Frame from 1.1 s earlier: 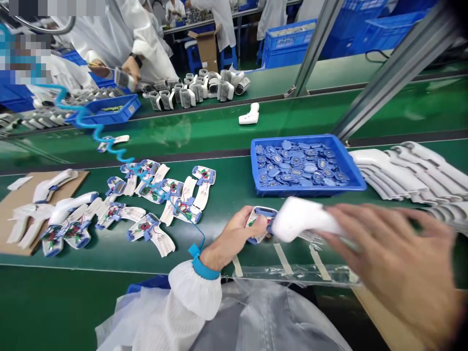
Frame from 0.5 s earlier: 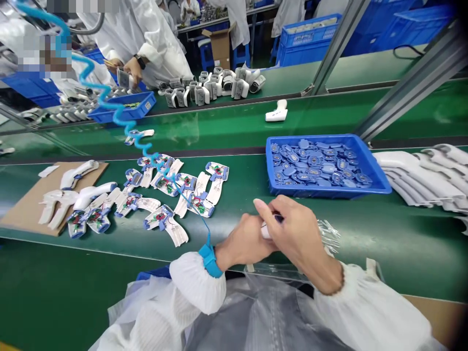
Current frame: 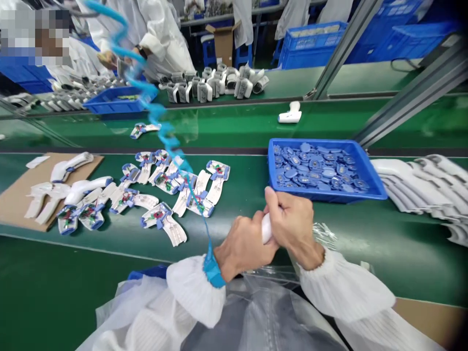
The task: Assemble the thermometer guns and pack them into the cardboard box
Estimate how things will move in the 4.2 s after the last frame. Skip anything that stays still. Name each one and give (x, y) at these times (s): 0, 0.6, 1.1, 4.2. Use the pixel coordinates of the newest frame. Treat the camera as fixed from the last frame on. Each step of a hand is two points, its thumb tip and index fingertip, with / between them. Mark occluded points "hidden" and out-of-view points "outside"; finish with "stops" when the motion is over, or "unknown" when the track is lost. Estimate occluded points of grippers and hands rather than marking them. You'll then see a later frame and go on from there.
thermometer body with circuit board: (269, 226) (259, 210) (269, 191) (260, 122)
white thermometer cover shell: (267, 228) (262, 213) (269, 196) (260, 122)
left hand: (281, 239)/(270, 228) (258, 218)/(252, 213) (276, 204)/(271, 194) (247, 162)/(242, 158)
right hand: (270, 190)/(272, 217) (290, 173)/(292, 178) (285, 184)/(275, 176) unknown

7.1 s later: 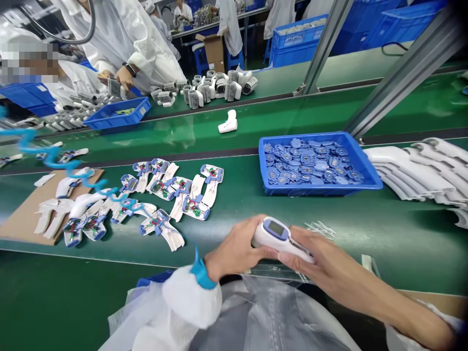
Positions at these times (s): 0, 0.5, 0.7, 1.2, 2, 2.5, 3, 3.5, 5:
thermometer body with circuit board: (280, 237) (268, 248) (265, 259) (266, 250) (254, 248) (236, 230) (245, 226) (229, 207) (257, 220)
white thermometer cover shell: (276, 243) (263, 253) (261, 260) (260, 252) (250, 250) (235, 233) (244, 227) (231, 211) (260, 223)
left hand: (280, 250)/(275, 225) (267, 250)/(256, 224) (251, 253)/(248, 227) (244, 247)/(246, 224) (239, 244)/(240, 223) (256, 238)/(255, 227) (262, 234)/(257, 227) (239, 223)/(233, 208) (252, 204)/(246, 216)

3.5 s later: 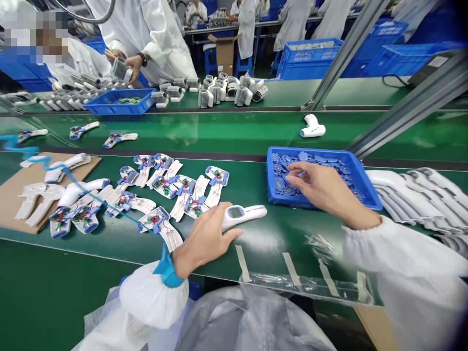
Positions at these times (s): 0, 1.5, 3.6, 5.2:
thermometer body with circuit board: (241, 214) (272, 231) (268, 135) (268, 135)
white thermometer cover shell: (243, 218) (275, 234) (268, 135) (268, 135)
thermometer body with circuit board: (119, 139) (119, 139) (234, 168) (276, 237)
left hand: (243, 230)/(238, 214) (260, 213)/(252, 224) (235, 175)/(231, 166) (283, 221)/(275, 232)
right hand: (283, 179)/(281, 175) (275, 239)/(269, 230) (275, 184)/(266, 179) (329, 257)/(329, 236)

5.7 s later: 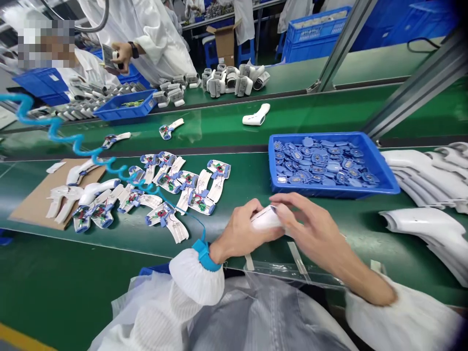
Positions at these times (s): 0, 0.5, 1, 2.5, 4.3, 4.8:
thermometer body with circuit board: (266, 214) (273, 232) (265, 221) (260, 197) hidden (297, 110)
white thermometer cover shell: (267, 220) (272, 234) (264, 224) (260, 201) hidden (297, 110)
thermometer body with circuit board: (170, 129) (170, 129) (170, 129) (170, 129) (170, 129) (242, 108)
thermometer body with circuit board: (115, 139) (115, 139) (115, 139) (115, 139) (115, 139) (186, 128)
left hand: (283, 231)/(266, 220) (277, 236)/(273, 222) (273, 232)/(263, 220) (274, 205)/(270, 188) unknown
right hand: (275, 206)/(270, 205) (261, 188)/(274, 218) (261, 186)/(262, 212) (288, 189)/(275, 183) unknown

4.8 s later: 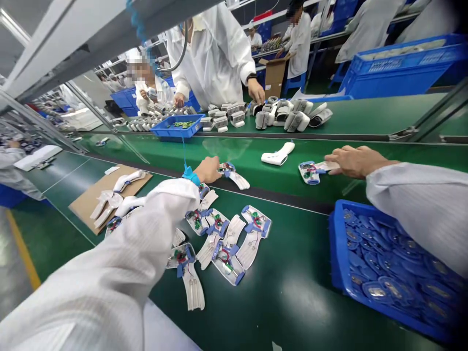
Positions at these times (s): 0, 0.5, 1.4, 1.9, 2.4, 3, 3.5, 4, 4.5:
thermometer body with circuit board: (316, 171) (340, 192) outside outside outside outside hidden outside hidden
white thermometer cover shell: hidden hidden hidden hidden hidden hidden outside outside (345, 346)
thermometer body with circuit board: (233, 175) (220, 206) (230, 202) stops
left hand: (221, 178)/(218, 170) (219, 190)/(223, 183) outside outside outside outside outside outside/(307, 339) outside/(348, 317)
right hand: (328, 164)/(328, 165) (336, 143)/(345, 157) outside unknown

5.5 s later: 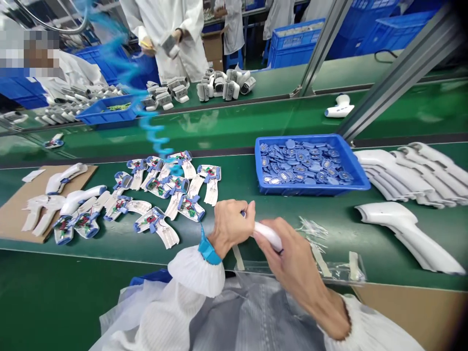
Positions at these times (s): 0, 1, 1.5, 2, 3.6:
thermometer body with circuit board: (263, 232) (250, 223) (224, 218) (167, 125) (167, 125)
white thermometer cover shell: (265, 234) (252, 226) (224, 220) (167, 125) (167, 125)
small blue cap: (244, 213) (237, 199) (206, 201) hidden hidden
thermometer body with circuit board: (210, 179) (210, 179) (210, 179) (220, 174) (259, 212)
left hand: (252, 200)/(243, 219) (248, 192)/(242, 209) (221, 207)/(217, 206) (191, 158)/(183, 145) (260, 204)/(261, 211)
right hand: (257, 229)/(258, 226) (251, 234)/(252, 240) (258, 219)/(256, 210) (228, 191)/(228, 189) unknown

